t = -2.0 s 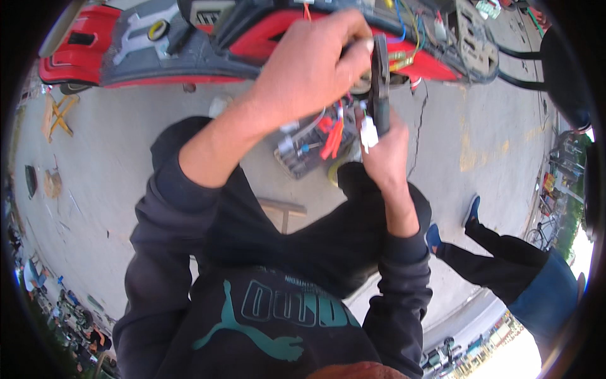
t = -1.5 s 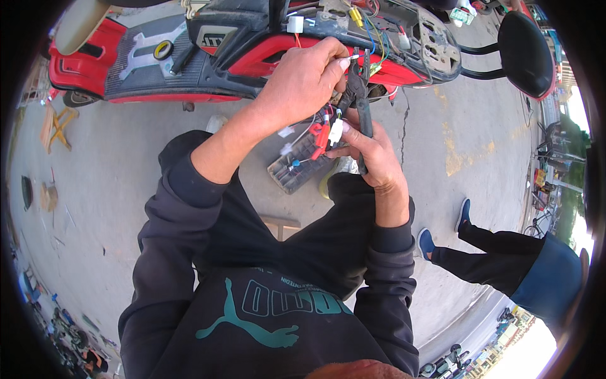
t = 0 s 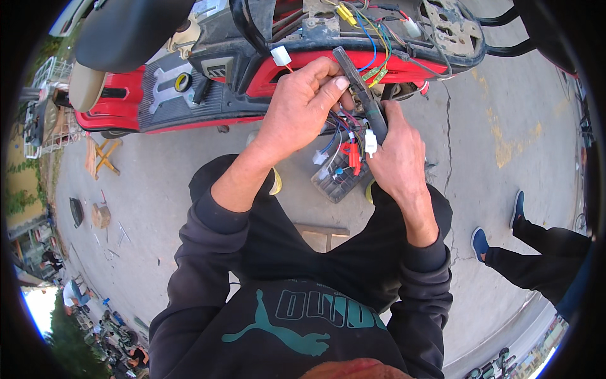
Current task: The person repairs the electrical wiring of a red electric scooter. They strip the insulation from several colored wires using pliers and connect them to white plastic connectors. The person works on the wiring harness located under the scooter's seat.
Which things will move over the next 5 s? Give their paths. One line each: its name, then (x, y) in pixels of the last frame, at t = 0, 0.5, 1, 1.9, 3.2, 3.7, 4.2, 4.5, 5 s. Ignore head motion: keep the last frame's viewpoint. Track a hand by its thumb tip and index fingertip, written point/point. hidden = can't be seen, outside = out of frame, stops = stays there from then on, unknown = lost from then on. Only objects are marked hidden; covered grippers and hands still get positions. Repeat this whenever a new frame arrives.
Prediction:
dark metal pliers: (361, 89) (363, 87) (359, 90) (428, 205) hidden hidden hidden hidden hidden
controller wiring harness with colored wires and plugs: (347, 135) (344, 135) (343, 134) (344, 142) (337, 125) (339, 129) (335, 142) (340, 140) (344, 125)
left hand: (346, 80)/(350, 84) (345, 78)/(351, 79) (345, 79)/(349, 81) (339, 72)/(345, 78) (340, 92)/(347, 93) (327, 124)/(343, 103) (338, 115)/(338, 105) (341, 120)/(342, 110) (339, 124)/(342, 112)
right hand: (368, 136)/(383, 109) (361, 131)/(377, 109) (360, 132)/(379, 100) (420, 216)/(419, 211) (330, 127)/(335, 120) (342, 120)/(351, 116) (339, 110)/(340, 109) (350, 95)/(348, 96) (345, 96)/(345, 97)

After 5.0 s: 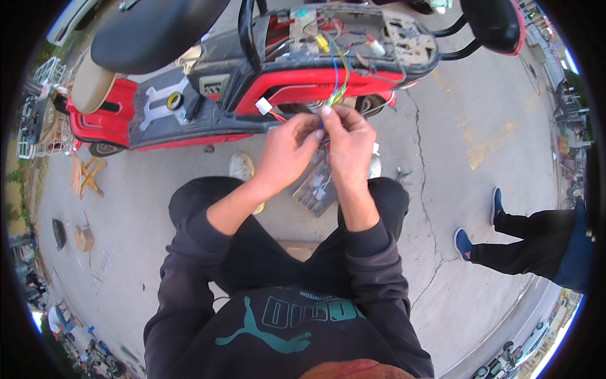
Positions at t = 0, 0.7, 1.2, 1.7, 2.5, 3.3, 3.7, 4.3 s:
controller wiring harness with colored wires and plugs: (324, 133) (321, 136) (336, 132) (366, 116) (371, 96) (380, 102) (389, 98) (383, 96)
white plastic connector with red and black wires: (377, 48) (377, 48) (377, 48) (362, 49) (338, 52) (335, 66) (340, 71) (343, 79)
left hand: (320, 132)/(322, 122) (291, 103)/(305, 112) (328, 124)/(329, 115) (361, 44)/(362, 29) (328, 52)/(339, 47) (340, 77)/(333, 50) (332, 63)/(336, 53) (345, 81)/(333, 59)
right hand: (324, 108)/(324, 110) (332, 115)/(332, 115) (323, 129)/(344, 101) (356, 132)/(367, 96) (367, 79)/(363, 70) (346, 96)/(360, 74) (353, 93)/(361, 80) (359, 99)/(364, 84)

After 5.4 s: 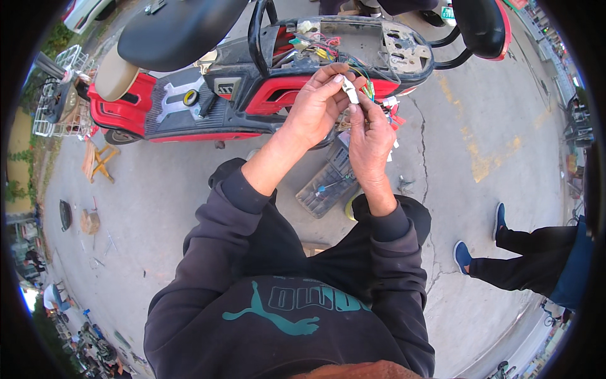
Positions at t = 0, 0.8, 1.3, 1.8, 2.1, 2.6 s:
controller wiring harness with colored wires and plugs: (374, 112) (376, 111) (372, 109) (359, 113) (354, 108) hidden
left hand: (338, 78)/(344, 66) (349, 76)/(345, 72) (344, 73)/(352, 73) (332, 67)/(348, 76) (330, 64)/(345, 78) (344, 73)/(356, 88)
right hand: (356, 105)/(362, 94) (357, 105)/(360, 95) (353, 100)/(354, 95) (337, 99)/(343, 90) (336, 96)/(342, 88) (351, 102)/(353, 94)

